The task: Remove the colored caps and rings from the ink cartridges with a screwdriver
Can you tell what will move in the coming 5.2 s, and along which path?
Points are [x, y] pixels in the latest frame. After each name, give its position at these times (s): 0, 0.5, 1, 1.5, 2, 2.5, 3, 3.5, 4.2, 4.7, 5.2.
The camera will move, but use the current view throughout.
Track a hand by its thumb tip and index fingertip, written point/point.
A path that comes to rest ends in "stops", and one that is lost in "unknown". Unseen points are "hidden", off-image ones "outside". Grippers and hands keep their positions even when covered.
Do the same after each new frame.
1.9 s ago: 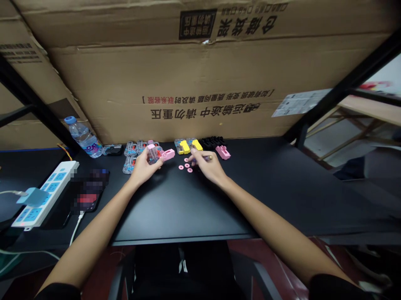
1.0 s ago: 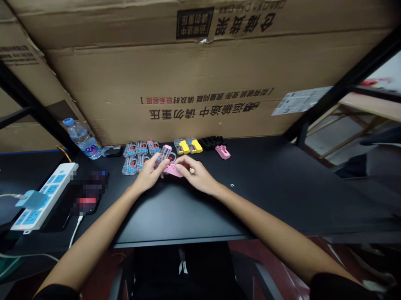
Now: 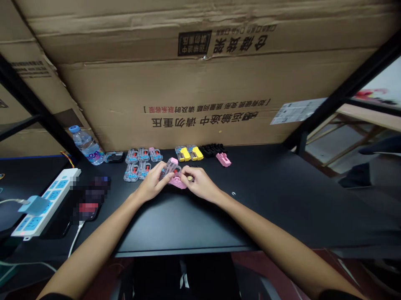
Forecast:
purple screwdriver: [189, 178] [197, 171] [223, 156] [204, 165] [189, 182] [190, 175] [189, 170] [185, 172] [188, 187] [186, 187] [200, 168]
clear ink cartridge with pink tip: [170, 167] [160, 159] [165, 169] [170, 173] [171, 163] [163, 156] stops
pink cartridge cap: [178, 182] [183, 173] [219, 163] stops
clear ink cartridge with yellow tip: [180, 153] [180, 153] [180, 153] [180, 153] [180, 153] [180, 153] [180, 153] [175, 159] [166, 177] [165, 178] [162, 169]
yellow cartridge cap: [185, 154] [185, 154] [185, 154] [185, 154] [185, 154] [185, 154] [185, 154] [179, 158] [172, 177] [173, 177] [179, 168]
left hand: [173, 174]/[171, 173] [163, 165]/[161, 164] [169, 172]/[169, 165] [172, 179]/[173, 176] [171, 181]/[174, 169] [173, 176]/[171, 160] [155, 170]/[162, 160] [159, 170]/[166, 162] [164, 172]/[170, 161] [173, 183]/[177, 165] [158, 161]/[168, 161]
right hand: [181, 176]/[184, 182] [189, 168]/[190, 173] [220, 159]/[224, 161] [198, 165]/[195, 169] [187, 180]/[182, 178] [189, 173]/[184, 172] [188, 169]/[182, 160] [183, 171]/[177, 164] [181, 181]/[171, 178] [179, 184]/[170, 178] [182, 169]/[180, 165]

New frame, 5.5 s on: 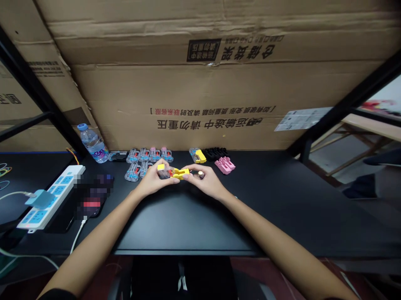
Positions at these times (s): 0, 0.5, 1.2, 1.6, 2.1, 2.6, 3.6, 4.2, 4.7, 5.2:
purple screwdriver: [197, 173] [200, 173] [201, 174] [202, 172] [201, 173] [201, 174] [201, 174] [199, 173] [203, 170] [209, 166]
clear ink cartridge with yellow tip: [165, 171] [170, 181] [173, 182] [175, 183] [172, 183] [172, 183] [173, 181] [172, 182] [177, 184] [168, 177]
yellow cartridge cap: [180, 173] [183, 186] [185, 191] [186, 187] [186, 191] [185, 191] [185, 190] [186, 191] [189, 190] [181, 184]
left hand: [179, 182]/[169, 171] [181, 194]/[173, 182] [182, 196]/[180, 186] [184, 194]/[183, 182] [181, 197]/[181, 186] [181, 197]/[180, 185] [182, 195]/[180, 185] [182, 197]/[182, 186] [188, 194]/[186, 182] [179, 188]/[177, 178]
right hand: [185, 171]/[183, 170] [189, 165]/[188, 178] [181, 168]/[189, 181] [186, 163]/[189, 177] [183, 169]/[189, 181] [183, 169]/[190, 181] [184, 167]/[189, 179] [180, 169]/[189, 182] [187, 164]/[191, 177] [192, 159]/[196, 171]

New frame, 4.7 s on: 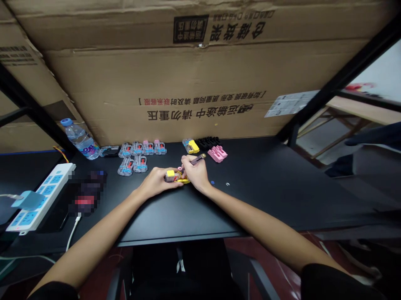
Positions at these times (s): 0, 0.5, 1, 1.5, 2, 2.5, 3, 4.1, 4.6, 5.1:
purple screwdriver: [196, 160] [202, 155] [190, 165] [191, 164] [187, 166] [191, 163] [189, 165] stops
clear ink cartridge with yellow tip: [171, 176] [162, 169] [150, 158] [160, 167] [163, 171] [163, 169] [148, 158] [161, 155] [162, 155] [166, 158]
yellow cartridge cap: [183, 180] [175, 175] [162, 156] [168, 165] [170, 164] [169, 163] [160, 154] [173, 164] [169, 167] [171, 172]
left hand: [182, 185]/[180, 173] [173, 179]/[171, 169] [163, 160]/[160, 156] [167, 172]/[167, 166] [166, 171]/[170, 166] [171, 177]/[167, 166] [161, 157]/[155, 153] [170, 162]/[168, 159] [168, 159]/[167, 160] [169, 163]/[170, 162]
right hand: [180, 155]/[185, 168] [185, 150]/[190, 161] [178, 161]/[177, 169] [174, 165]/[174, 166] [171, 166]/[173, 171] [177, 163]/[177, 168] [179, 167]/[179, 172] [174, 167]/[173, 165] [174, 163]/[172, 161] [175, 167]/[180, 173]

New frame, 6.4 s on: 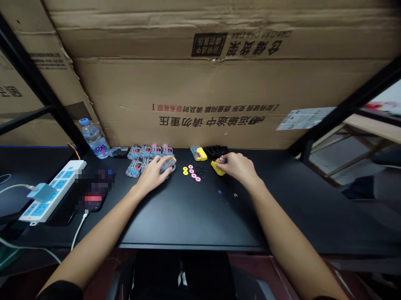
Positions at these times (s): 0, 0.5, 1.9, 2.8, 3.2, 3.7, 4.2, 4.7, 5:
purple screwdriver: [222, 160] hidden [201, 170] [205, 172] [204, 171] [203, 169] [205, 169] [209, 166] [206, 176]
clear ink cartridge with yellow tip: [196, 152] [196, 153] [170, 161] [172, 178] [172, 179] [173, 179] [161, 165] [169, 174] [170, 178]
yellow cartridge cap: [202, 153] [200, 152] [185, 168] [186, 186] [186, 186] [187, 187] [178, 167] [182, 178] [184, 185]
left hand: [170, 168]/[172, 157] [170, 169]/[164, 169] [175, 165]/[171, 162] [183, 192]/[180, 178] [182, 192]/[181, 179] [184, 193]/[184, 178] [177, 171]/[173, 164] [181, 183]/[179, 175] [182, 191]/[181, 180]
right hand: [219, 163]/[222, 163] [202, 155]/[204, 153] [186, 173]/[187, 173] [184, 170]/[190, 177] [183, 169]/[192, 179] [186, 163]/[187, 177] [186, 166]/[190, 177] [189, 163]/[192, 173] [183, 177]/[187, 183]

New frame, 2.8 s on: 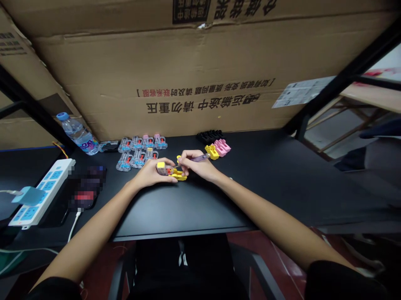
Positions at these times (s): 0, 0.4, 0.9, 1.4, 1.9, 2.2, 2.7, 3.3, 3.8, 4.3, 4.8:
purple screwdriver: [197, 159] [196, 158] [195, 156] [197, 156] [202, 153] [198, 163] [196, 161] [195, 159] [190, 165] [196, 156] [187, 168]
clear ink cartridge with yellow tip: [164, 168] [164, 169] [165, 170] [150, 156] [160, 165] [162, 169] [163, 169] [164, 169] [145, 151] [146, 151] [164, 151]
yellow cartridge cap: [179, 175] [179, 175] [180, 176] [169, 156] [175, 167] [178, 174] [178, 176] [178, 173] [162, 149] [163, 151] [174, 164]
small yellow ring: hidden hidden hidden hidden hidden hidden hidden hidden [170, 179] [182, 169] hidden
left hand: [176, 182]/[174, 168] [176, 182]/[175, 169] [178, 182]/[178, 167] [169, 161]/[164, 154] [174, 172]/[172, 164] [176, 181]/[175, 169] [176, 183]/[176, 170] [178, 181]/[175, 168] [161, 151]/[155, 149] [162, 152]/[154, 150] [170, 159]/[165, 151]
right hand: [176, 159]/[183, 166] [175, 159]/[185, 167] [177, 152]/[180, 166] [178, 155]/[183, 166] [180, 151]/[185, 161] [174, 166]/[180, 172] [171, 164]/[179, 175] [176, 153]/[180, 169] [169, 168]/[178, 177] [181, 155]/[188, 164] [174, 166]/[172, 165]

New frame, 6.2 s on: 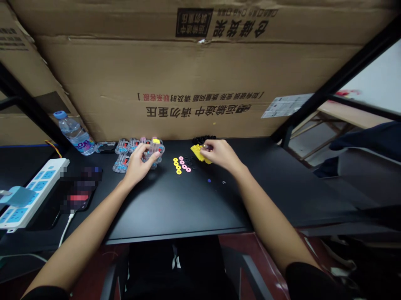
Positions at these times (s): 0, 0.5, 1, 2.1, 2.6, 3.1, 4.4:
purple screwdriver: [206, 148] [216, 143] [241, 141] [225, 145] [227, 150] stops
clear ink cartridge with yellow tip: [154, 150] [160, 162] [163, 166] [158, 161] stops
left hand: [159, 153]/[156, 153] [164, 163]/[164, 153] [164, 161]/[163, 155] [166, 170]/[163, 157] [160, 161]/[160, 155] [156, 158]/[157, 157] [145, 186]/[143, 174]
right hand: [202, 152]/[203, 154] [212, 145]/[215, 145] [235, 139]/[235, 140] [227, 148]/[225, 145] [232, 144]/[230, 141] [235, 141]/[232, 139] [207, 177]/[204, 168]

